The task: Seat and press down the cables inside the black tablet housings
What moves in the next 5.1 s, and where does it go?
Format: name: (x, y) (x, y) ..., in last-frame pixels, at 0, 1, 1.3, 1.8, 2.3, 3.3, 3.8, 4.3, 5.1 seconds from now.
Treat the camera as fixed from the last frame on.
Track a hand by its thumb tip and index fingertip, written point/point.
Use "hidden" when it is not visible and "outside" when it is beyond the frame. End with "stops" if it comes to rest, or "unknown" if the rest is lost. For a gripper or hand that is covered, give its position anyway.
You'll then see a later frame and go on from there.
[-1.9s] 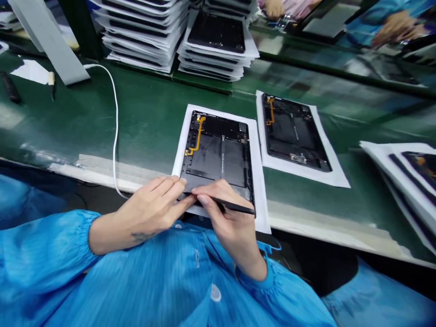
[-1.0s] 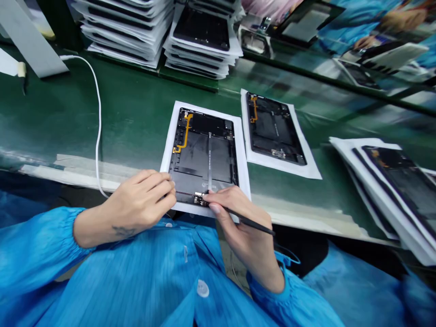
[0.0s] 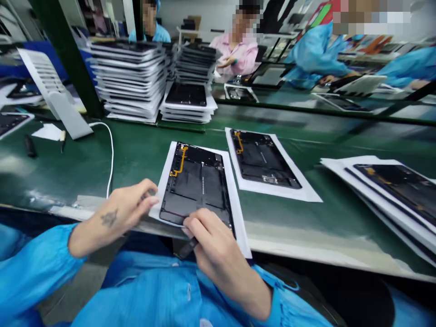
black plastic pry stick: (190, 245) (200, 230) (248, 204) (269, 191) (240, 204) (234, 248) (189, 242) (191, 236) (183, 248)
black tablet housing on white sheet: (198, 188) (181, 81) (174, 36) (174, 36) (174, 36) hidden hidden hidden hidden
black tablet housing on white sheet: (263, 160) (263, 160) (263, 160) (257, 159) (247, 170) (208, 192) stops
right hand: (197, 228)/(184, 237) (201, 214)/(196, 224) (262, 201)/(242, 196) (275, 190)/(265, 189) (262, 201)/(245, 202) (222, 238)/(200, 231) (190, 223)/(182, 220) (187, 218)/(182, 226) (184, 226)/(172, 217)

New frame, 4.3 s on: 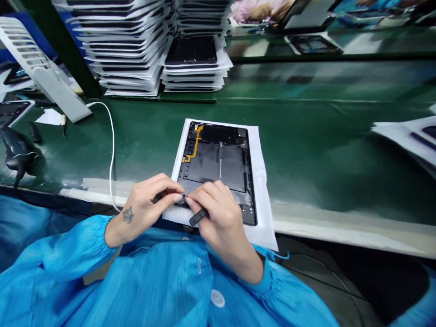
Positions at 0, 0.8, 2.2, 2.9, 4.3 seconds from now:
black plastic pry stick: (198, 216) (189, 227) hidden hidden (207, 255)
left hand: (181, 195)/(184, 195) (172, 196)/(177, 197) (178, 206)/(187, 182) (178, 206)/(187, 182) (164, 203)/(181, 196)
right hand: (194, 198)/(187, 207) (190, 206)/(177, 197) (194, 203)/(182, 196) (189, 204)/(187, 203) (187, 223)/(181, 214)

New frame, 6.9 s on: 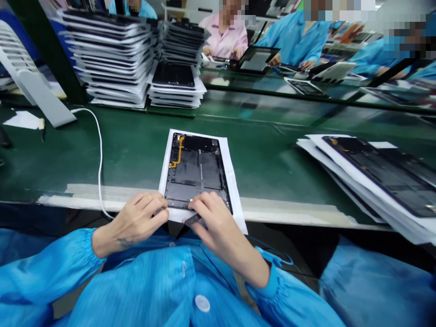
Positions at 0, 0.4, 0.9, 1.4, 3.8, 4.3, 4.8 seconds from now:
black plastic pry stick: (193, 219) (182, 206) (187, 200) (183, 204) (324, 210) (264, 152) (288, 130)
black tablet housing on white sheet: (197, 173) (199, 166) (195, 108) (116, 11) (109, 10) stops
black tablet housing on white sheet: (385, 173) (385, 173) (385, 173) (385, 173) (264, 126) (256, 124) (250, 126)
small stack of tablet housings with white sheets: (378, 183) (378, 183) (378, 183) (378, 183) (255, 140) (249, 140) (246, 140)
left hand: (162, 212)/(166, 214) (159, 158)/(164, 168) (186, 83)/(181, 81) (187, 36)/(179, 29) (248, 118)/(243, 120) (221, 116)/(209, 91) (232, 139)/(231, 133)
right hand: (188, 213)/(188, 215) (197, 201)/(183, 203) (194, 192)/(183, 191) (189, 192)/(184, 197) (323, 192)/(316, 187) (270, 150)/(252, 147) (273, 132)/(276, 126)

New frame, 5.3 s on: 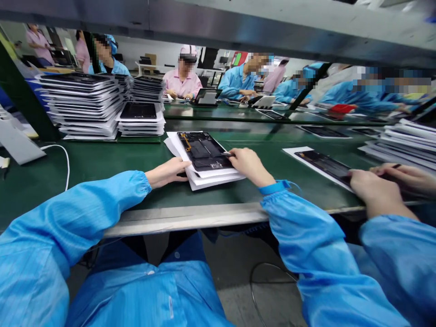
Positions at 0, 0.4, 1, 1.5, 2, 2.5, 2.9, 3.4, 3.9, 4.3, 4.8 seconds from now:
black plastic pry stick: (228, 153) (205, 169) (205, 181) (199, 179) (205, 219) (165, 226) (159, 229) (137, 227) (141, 230) (135, 236) (135, 236)
black tablet housing on white sheet: (205, 151) (204, 149) (204, 156) (203, 157) (155, 182) (153, 186) stops
left hand: (196, 163)/(196, 162) (185, 160)/(184, 151) (192, 166)/(190, 168) (192, 151)/(188, 157) (134, 186)/(135, 182) (127, 202)/(129, 203) (126, 205)/(125, 210) (120, 211)/(122, 208) (121, 208)/(122, 212) (119, 214)/(122, 217) (110, 227)/(124, 212)
right hand: (226, 155)/(225, 153) (208, 168)/(201, 172) (205, 177)/(201, 180) (193, 171)/(193, 179) (185, 214)/(173, 212) (150, 220)/(140, 215) (153, 214)/(140, 204) (136, 212)/(128, 219) (140, 212)/(126, 211) (136, 214)/(124, 216) (124, 226)/(124, 214)

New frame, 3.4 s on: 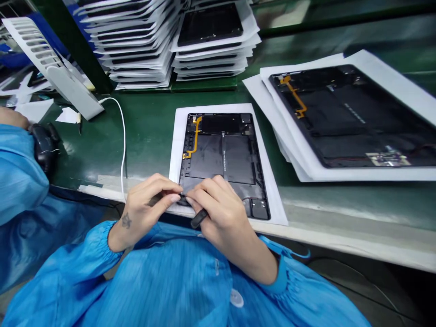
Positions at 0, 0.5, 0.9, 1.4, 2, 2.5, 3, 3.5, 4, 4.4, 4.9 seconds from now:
black plastic pry stick: (200, 217) (206, 227) (198, 232) (198, 232) hidden hidden hidden hidden (224, 262) (240, 260) (213, 204)
left hand: (179, 195)/(181, 192) (179, 191)/(181, 195) (176, 195)/(179, 198) (167, 208)/(182, 196) (180, 203)/(187, 176) (180, 201)/(186, 178) (181, 202)/(187, 178) (165, 201)/(174, 182) (168, 203)/(182, 194) (169, 205)/(187, 197) (179, 204)/(192, 195)
right hand: (197, 198)/(188, 204) (204, 200)/(185, 195) (200, 204)/(182, 197) (184, 217)/(182, 196) (203, 202)/(181, 192) (194, 201)/(184, 197) (186, 206)/(190, 208) (207, 196)/(194, 179) (195, 222)/(191, 208) (212, 219)/(200, 207) (192, 196)/(184, 200)

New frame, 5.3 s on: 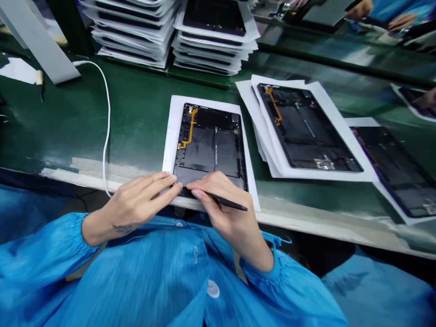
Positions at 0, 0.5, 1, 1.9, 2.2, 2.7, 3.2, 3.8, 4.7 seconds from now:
black plastic pry stick: (218, 198) (241, 214) (216, 216) (180, 210) (176, 209) (172, 199) (187, 202) (184, 204) (224, 222)
black tablet housing on white sheet: (212, 153) (212, 153) (212, 153) (212, 153) (212, 153) (212, 153) (212, 153) (216, 145) outside
left hand: (160, 195)/(178, 188) (183, 196)/(194, 187) (174, 202)/(176, 201) (164, 149)/(165, 134) (156, 139)/(168, 132) (160, 160)/(166, 152) (165, 197)/(163, 196) (167, 129)/(167, 152) outside
right hand: (197, 190)/(187, 192) (214, 200)/(204, 198) (215, 200)/(197, 195) (181, 196)/(186, 201) (179, 194)/(183, 200) (180, 187)/(179, 192) (186, 197)/(189, 199) (193, 179)/(182, 183) (223, 195)/(209, 196)

